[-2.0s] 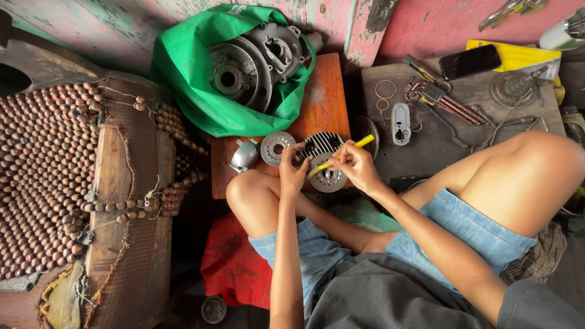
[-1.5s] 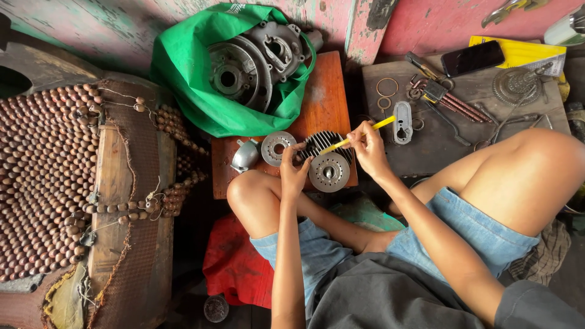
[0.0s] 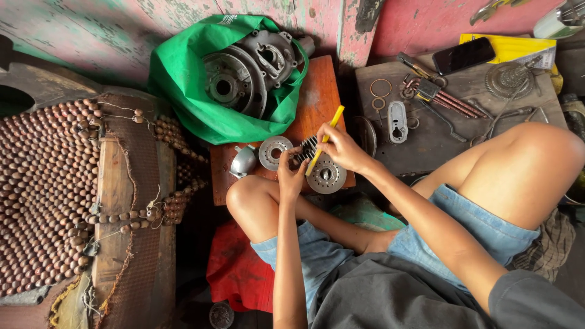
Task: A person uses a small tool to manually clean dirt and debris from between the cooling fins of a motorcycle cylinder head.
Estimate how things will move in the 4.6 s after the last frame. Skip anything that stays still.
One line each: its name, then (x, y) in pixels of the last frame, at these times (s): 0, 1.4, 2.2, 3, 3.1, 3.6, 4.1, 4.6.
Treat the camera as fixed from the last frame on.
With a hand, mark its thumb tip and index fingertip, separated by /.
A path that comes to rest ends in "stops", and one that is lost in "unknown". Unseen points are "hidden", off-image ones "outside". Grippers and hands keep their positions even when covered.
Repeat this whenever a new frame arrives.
yellow toothbrush: (324, 141) (320, 143) (326, 138) (314, 156) (324, 142) (316, 151) (326, 134) (324, 135)
left hand: (310, 158)/(302, 149) (287, 152)/(294, 151) (287, 153)/(293, 152) (289, 153)/(297, 153) (290, 154)/(297, 154) (301, 154)/(301, 153) (318, 166)/(307, 150) (320, 165)/(308, 149)
right hand: (319, 147)/(320, 143) (315, 154)/(315, 152) (318, 145)/(320, 141) (315, 157)/(314, 160) (320, 148)/(319, 151) (315, 152)/(315, 157) (321, 141)/(321, 145) (319, 143)/(319, 147)

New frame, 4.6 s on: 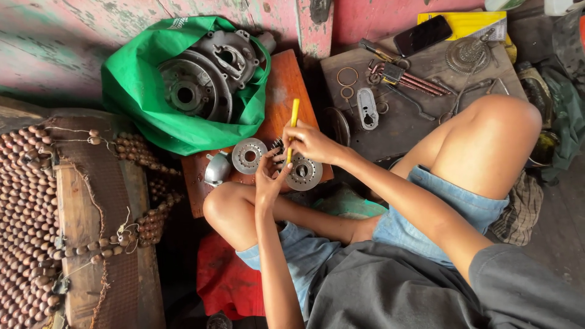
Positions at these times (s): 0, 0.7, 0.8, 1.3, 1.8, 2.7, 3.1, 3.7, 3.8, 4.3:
yellow toothbrush: (292, 134) (292, 136) (291, 139) (292, 137) (291, 135) (293, 138) (307, 132) (301, 142) stops
left hand: (293, 165)/(280, 150) (295, 165)/(280, 150) (294, 164)/(281, 150) (294, 166)/(280, 150) (295, 168)/(282, 152) (297, 171)/(282, 166) (302, 179)/(283, 163) (300, 176)/(289, 166) stops
right hand: (289, 143)/(290, 147) (290, 145)/(290, 151) (290, 144)/(291, 151) (290, 147)/(292, 154) (291, 144)/(292, 152) (294, 148)/(295, 156) (310, 144)/(306, 145) (303, 151)/(303, 153) (305, 151)/(305, 153) (300, 150)/(307, 152)

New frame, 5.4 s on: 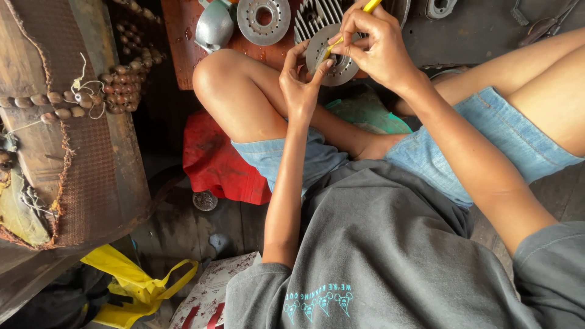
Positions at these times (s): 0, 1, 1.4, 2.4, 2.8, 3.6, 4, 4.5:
yellow toothbrush: (352, 26) (349, 30) (365, 38) (361, 23) (378, 37) (407, 51) (369, 34) (352, 36)
left hand: (332, 65)/(312, 44) (329, 66)/(312, 45) (330, 78)/(309, 47) stops
right hand: (336, 48)/(351, 44) (340, 43)/(351, 47) (346, 49)/(368, 57) (352, 18)/(365, 21) (369, 36)/(390, 50) (380, 58)/(402, 70) (375, 27)/(383, 34) (338, 37)/(356, 50)

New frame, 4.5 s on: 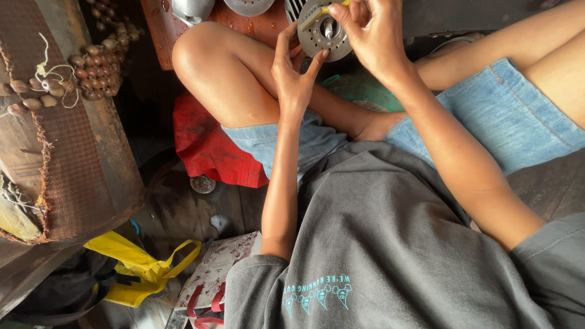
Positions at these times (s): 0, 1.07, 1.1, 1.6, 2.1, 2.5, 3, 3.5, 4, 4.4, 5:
yellow toothbrush: (346, 5) (396, 35) (392, 36) (349, 21) outside (399, 7) (365, 27) outside (386, 42) (354, 6) (399, 38)
left hand: (327, 57)/(301, 24) (310, 44)/(301, 21) (301, 41)/(300, 20) (276, 46)/(297, 22) (303, 45)/(300, 25) (302, 47)/(299, 26) (297, 45)/(302, 28) (301, 46)/(301, 28) (302, 47)/(300, 28) (294, 45)/(301, 30) (303, 47)/(300, 28)
right hand: (330, 7)/(350, 20) (360, 45)/(385, 57) (355, 48)/(381, 59) (323, 45)/(344, 51) outside (367, 15)/(394, 28) (327, 51)/(350, 57) outside/(381, 5) (350, 53)/(378, 66) (321, 16)/(350, 28) (364, 43)/(393, 63)

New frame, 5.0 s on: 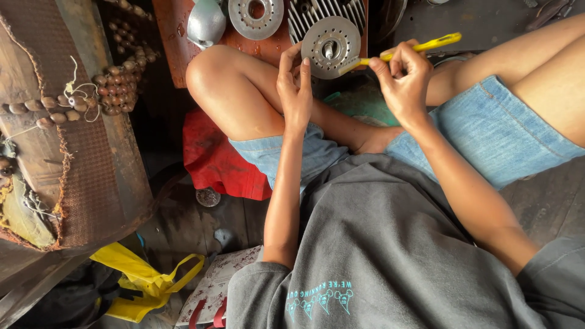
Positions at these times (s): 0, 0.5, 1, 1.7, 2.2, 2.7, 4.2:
yellow toothbrush: (399, 53) (365, 40) (406, 9) (364, 43) (406, 22) (383, 66) (366, 58)
left hand: (308, 61)/(305, 44) (301, 60)/(305, 47) (305, 61)/(304, 45) (301, 60)/(306, 45) (311, 62)/(305, 45) (311, 61)/(305, 46) (312, 64)/(304, 56)
right hand: (366, 58)/(394, 76) (331, 56)/(357, 64) (369, 14)/(394, 35) (331, 61)/(348, 67) (371, 31)/(396, 49) (359, 76)/(378, 73) (344, 64)/(353, 60)

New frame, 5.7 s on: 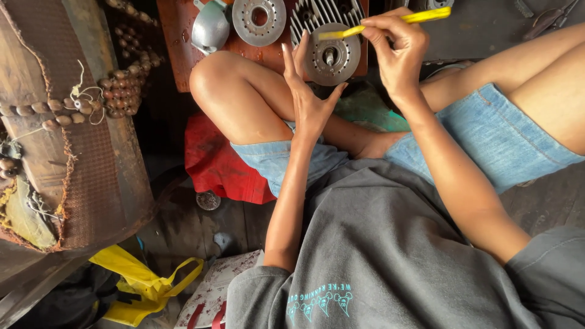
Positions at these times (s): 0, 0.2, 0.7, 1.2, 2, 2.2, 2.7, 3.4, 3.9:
yellow toothbrush: (384, 24) (363, 45) (376, 24) (368, 34) (368, 30) (384, 9) (391, 14) (382, 18) (361, 43)
left hand: (347, 83)/(285, 46) (344, 83)/(285, 52) (343, 82)/(279, 53) (339, 83)/(266, 54) (211, 10)/(208, 15) (220, 16)/(222, 47) (210, 22)/(219, 43) (197, 29)/(220, 54) (201, 31)/(224, 56)
right hand: (357, 31)/(358, 26) (345, 53)/(344, 48) (352, 34)/(355, 29) (347, 38)/(346, 41) (352, 36)/(352, 37) (361, 17)/(361, 23) (369, 14)/(369, 23) (357, 29)/(357, 36) (345, 46)/(346, 50)

